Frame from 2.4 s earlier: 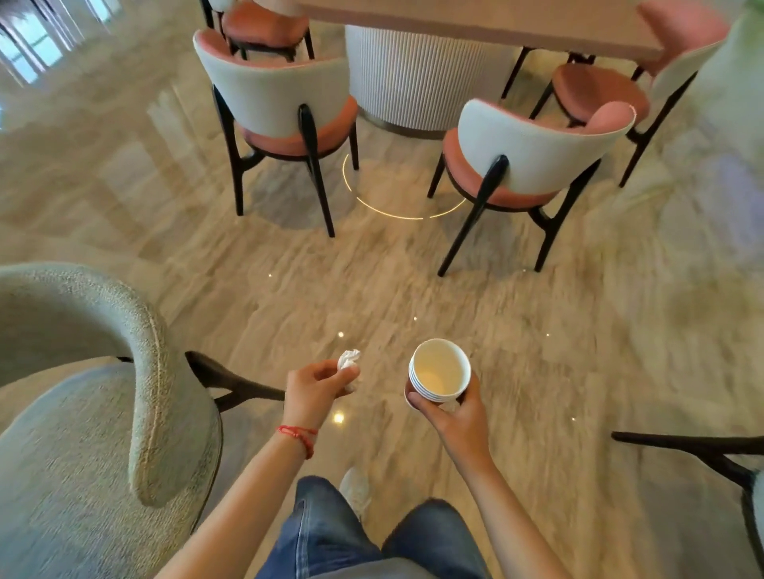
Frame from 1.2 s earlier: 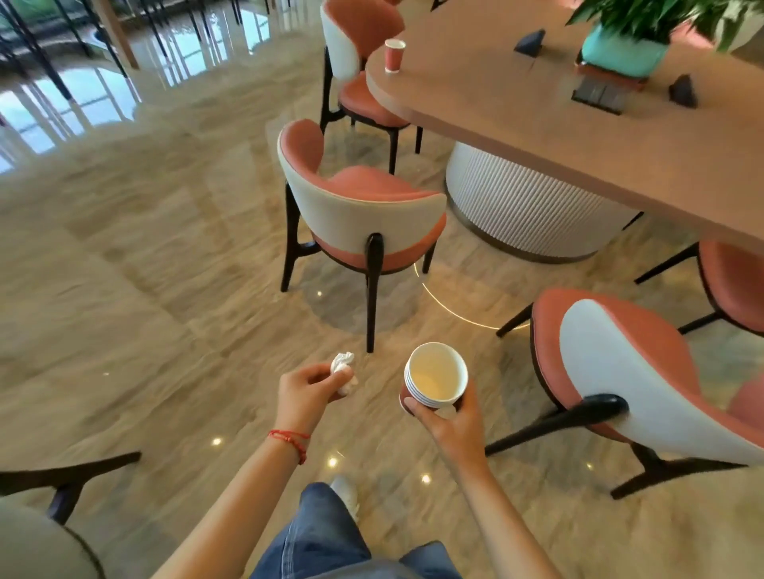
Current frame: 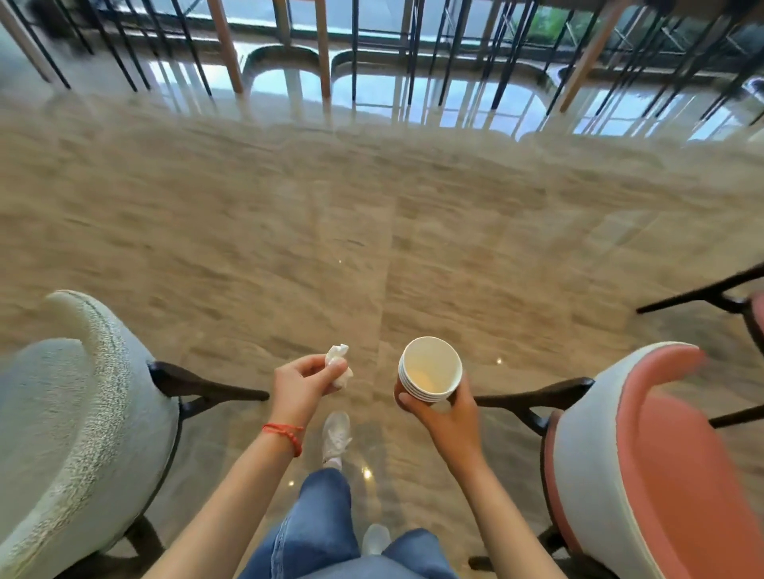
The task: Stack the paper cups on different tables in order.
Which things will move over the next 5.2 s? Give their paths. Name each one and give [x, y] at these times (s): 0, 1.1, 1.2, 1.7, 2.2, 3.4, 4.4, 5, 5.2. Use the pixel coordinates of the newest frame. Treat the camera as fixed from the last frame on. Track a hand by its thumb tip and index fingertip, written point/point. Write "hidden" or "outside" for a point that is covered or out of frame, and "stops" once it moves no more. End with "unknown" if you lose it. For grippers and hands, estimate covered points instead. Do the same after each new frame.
crumpled white tissue: [339, 362] [254, 136] [239, 126] [145, 137] [6, 109] outside outside outside outside
stack of red paper cups: [430, 370] [311, 117] [293, 107] [179, 97] [49, 69] outside outside outside outside
left hand: [344, 361]/[344, 361] [258, 136]/[260, 133] [243, 127]/[245, 123] [145, 133]/[145, 137] [7, 106]/[10, 107] outside outside outside outside
right hand: [399, 399]/[429, 366] [300, 139]/[309, 114] [286, 129]/[292, 105] [185, 116]/[176, 97] [53, 85]/[46, 70] outside outside outside outside

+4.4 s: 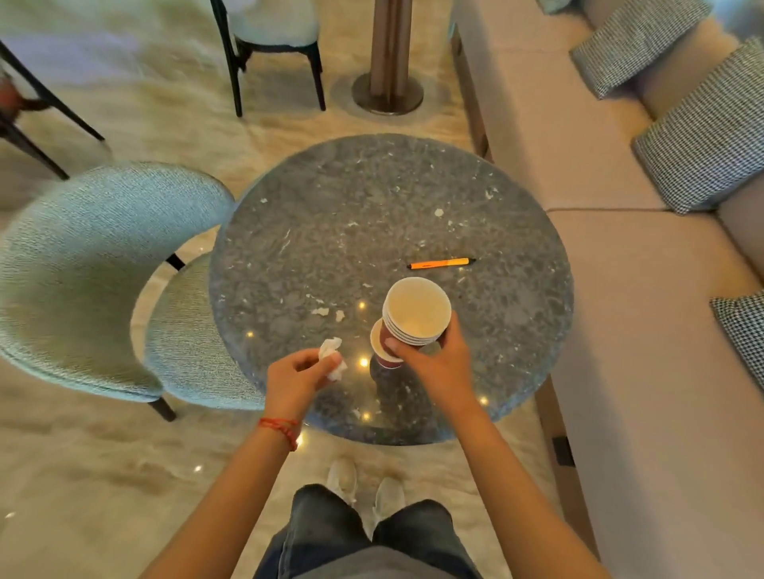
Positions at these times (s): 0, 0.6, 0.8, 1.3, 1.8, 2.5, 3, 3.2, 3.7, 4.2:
crumpled white tissue: [332, 357] [314, 346] [316, 342] [274, 339] [183, 461] outside outside outside outside outside
stack of red paper cups: [415, 314] [395, 335] [393, 333] [349, 308] [250, 371] outside outside outside outside outside
red paper cup: [384, 346] [365, 340] [358, 338] [340, 333] [265, 403] outside outside outside outside outside
left hand: [337, 354]/[336, 352] [320, 344]/[319, 341] [321, 340]/[320, 336] [278, 337]/[278, 336] [189, 457]/[189, 457] outside outside outside outside outside
right hand: [386, 343]/[420, 303] [368, 360]/[405, 316] [367, 357]/[403, 320] [331, 344]/[352, 299] [259, 417]/[246, 367] outside outside outside outside outside

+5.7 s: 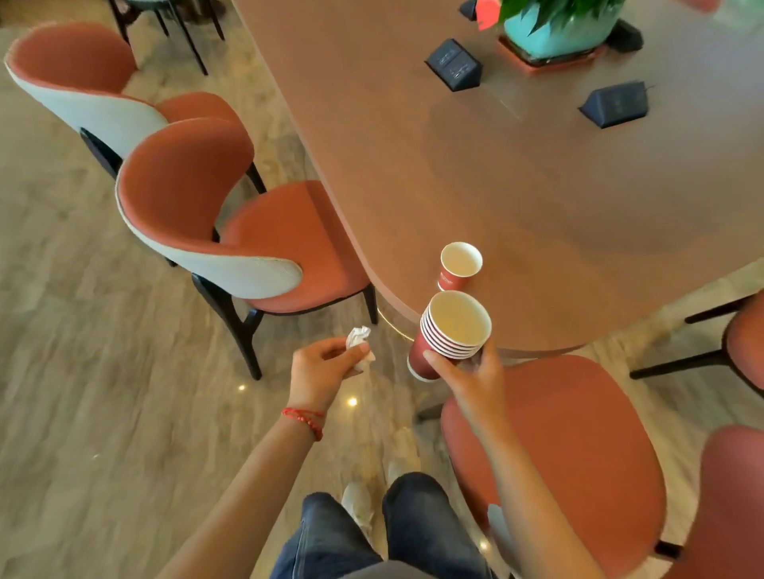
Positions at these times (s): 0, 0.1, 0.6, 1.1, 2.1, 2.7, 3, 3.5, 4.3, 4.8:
crumpled white tissue: [359, 345] [369, 327] [389, 264] [383, 264] [305, 279] outside outside outside hidden hidden
stack of red paper cups: [455, 327] [462, 305] [484, 232] [465, 247] [365, 234] [16, 404] outside outside hidden hidden
red paper cup: [432, 357] [439, 332] [465, 255] hidden hidden hidden hidden hidden hidden hidden
red paper cup: [458, 266] [458, 266] [458, 266] [430, 264] [365, 259] [57, 430] outside outside outside hidden
left hand: [364, 344]/[364, 344] [374, 325]/[374, 325] [393, 266]/[394, 266] [388, 263]/[388, 262] [308, 276]/[308, 274] outside outside outside unknown
right hand: [421, 355]/[452, 318] [431, 329]/[458, 299] [458, 251]/[484, 229] [441, 263]/[470, 240] [351, 265]/[361, 237] [49, 456]/[24, 412] outside outside unknown

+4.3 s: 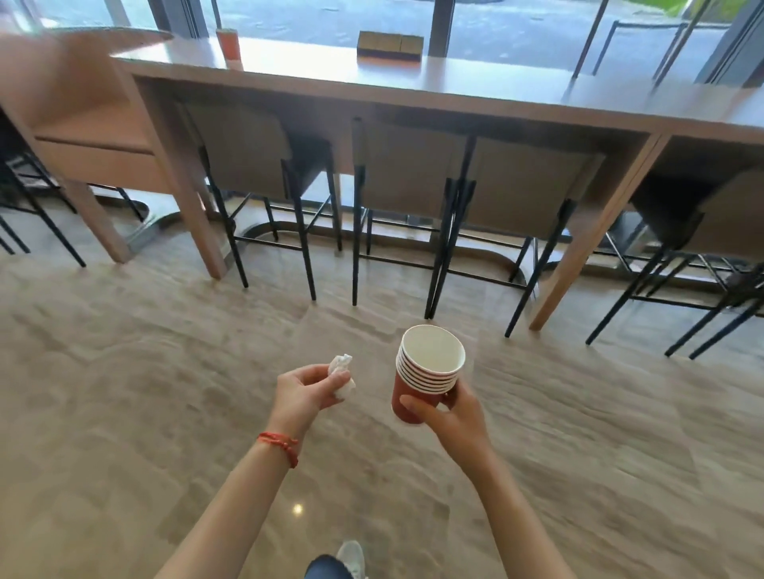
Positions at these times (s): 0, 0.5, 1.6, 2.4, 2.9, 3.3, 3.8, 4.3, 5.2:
crumpled white tissue: [341, 374] [316, 262] [185, 176] [196, 99] [198, 47] [201, 44] [201, 46] [193, 46] [41, 94]
stack of red paper cups: [430, 362] [378, 245] [221, 152] [228, 89] [232, 35] outside [232, 26] [227, 29] [61, 60]
red paper cup: [417, 399] [372, 276] [225, 176] [228, 111] [230, 61] [233, 25] [238, 45] hidden hidden
red paper cup: [228, 44] [228, 44] [228, 44] [228, 44] [228, 44] [228, 44] [228, 44] [223, 45] [75, 77]
left hand: [349, 373]/[348, 372] [321, 261]/[320, 261] [187, 174]/[186, 176] [199, 99]/[198, 97] [200, 42]/[201, 47] [203, 39]/[206, 47] [203, 43]/[206, 48] [194, 42]/[195, 47] [43, 92]/[39, 93]
right hand: [399, 404]/[422, 369] [360, 275]/[372, 255] [216, 173]/[217, 154] [218, 105]/[226, 90] [215, 48]/[232, 46] [216, 14]/[233, 8] [221, 38]/[235, 33] [215, 43]/[229, 36] [68, 81]/[61, 63]

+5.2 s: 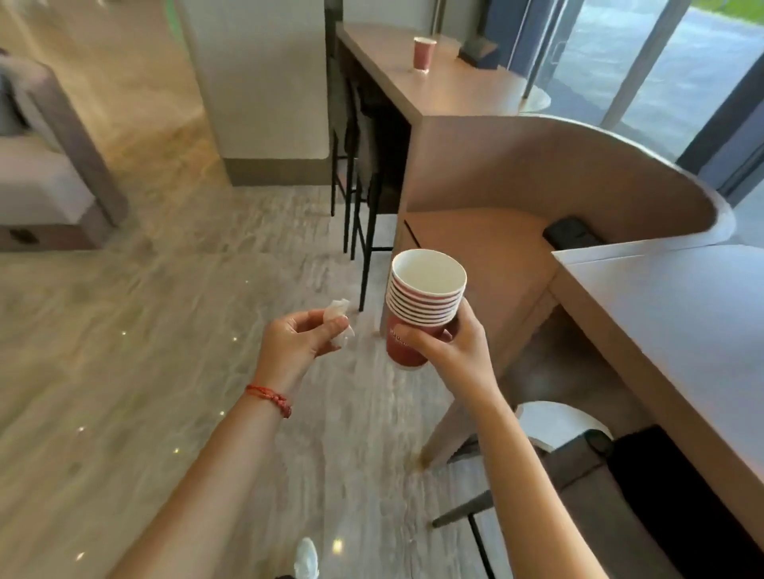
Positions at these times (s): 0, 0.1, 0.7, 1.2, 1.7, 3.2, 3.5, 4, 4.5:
crumpled white tissue: [339, 321] [291, 305] [208, 232] [221, 151] [216, 107] [343, 57] [361, 44] [394, 38] [408, 42]
stack of red paper cups: [426, 288] [374, 269] [279, 204] [272, 130] [261, 99] [353, 48] [371, 30] [424, 6] [437, 27]
red paper cup: [413, 340] [360, 319] [270, 237] [267, 152] [254, 115] [338, 56] [355, 41] [406, 24] [422, 38]
left hand: [346, 319]/[340, 317] [298, 301]/[292, 299] [213, 231]/[209, 228] [226, 153]/[224, 150] [221, 110]/[218, 106] [345, 55]/[346, 58] [361, 40]/[366, 45] [393, 34]/[399, 39] [408, 40]/[410, 43]
right hand: [397, 334]/[423, 291] [346, 314]/[368, 272] [259, 234]/[277, 206] [259, 150]/[272, 133] [249, 113]/[262, 102] [337, 52]/[358, 55] [357, 39]/[372, 36] [410, 21]/[423, 15] [423, 39]/[434, 35]

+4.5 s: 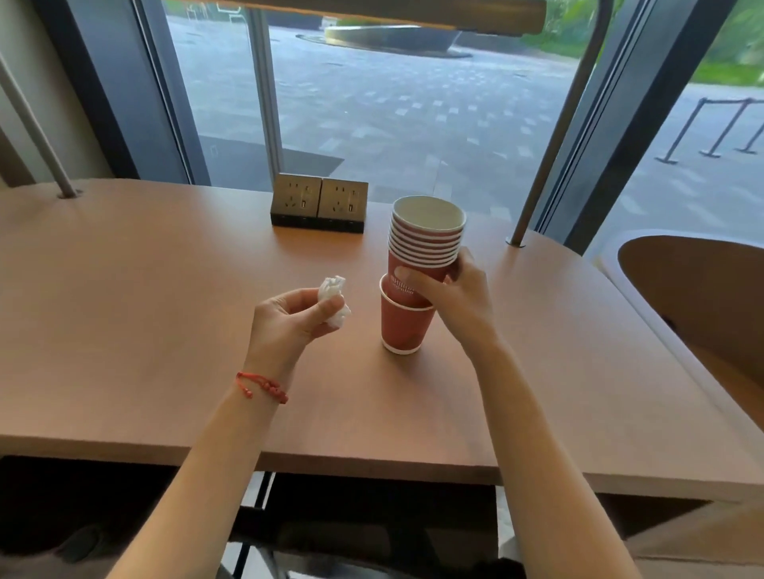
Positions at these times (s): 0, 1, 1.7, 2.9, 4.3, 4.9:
crumpled white tissue: [333, 300] [434, 334] outside hidden hidden hidden
stack of red paper cups: [426, 233] [566, 315] outside hidden hidden hidden
red paper cup: [406, 318] [512, 368] outside hidden hidden hidden
left hand: [343, 297]/[340, 296] [446, 335]/[445, 332] outside unknown
right hand: [395, 273]/[421, 251] [505, 361]/[541, 324] outside unknown

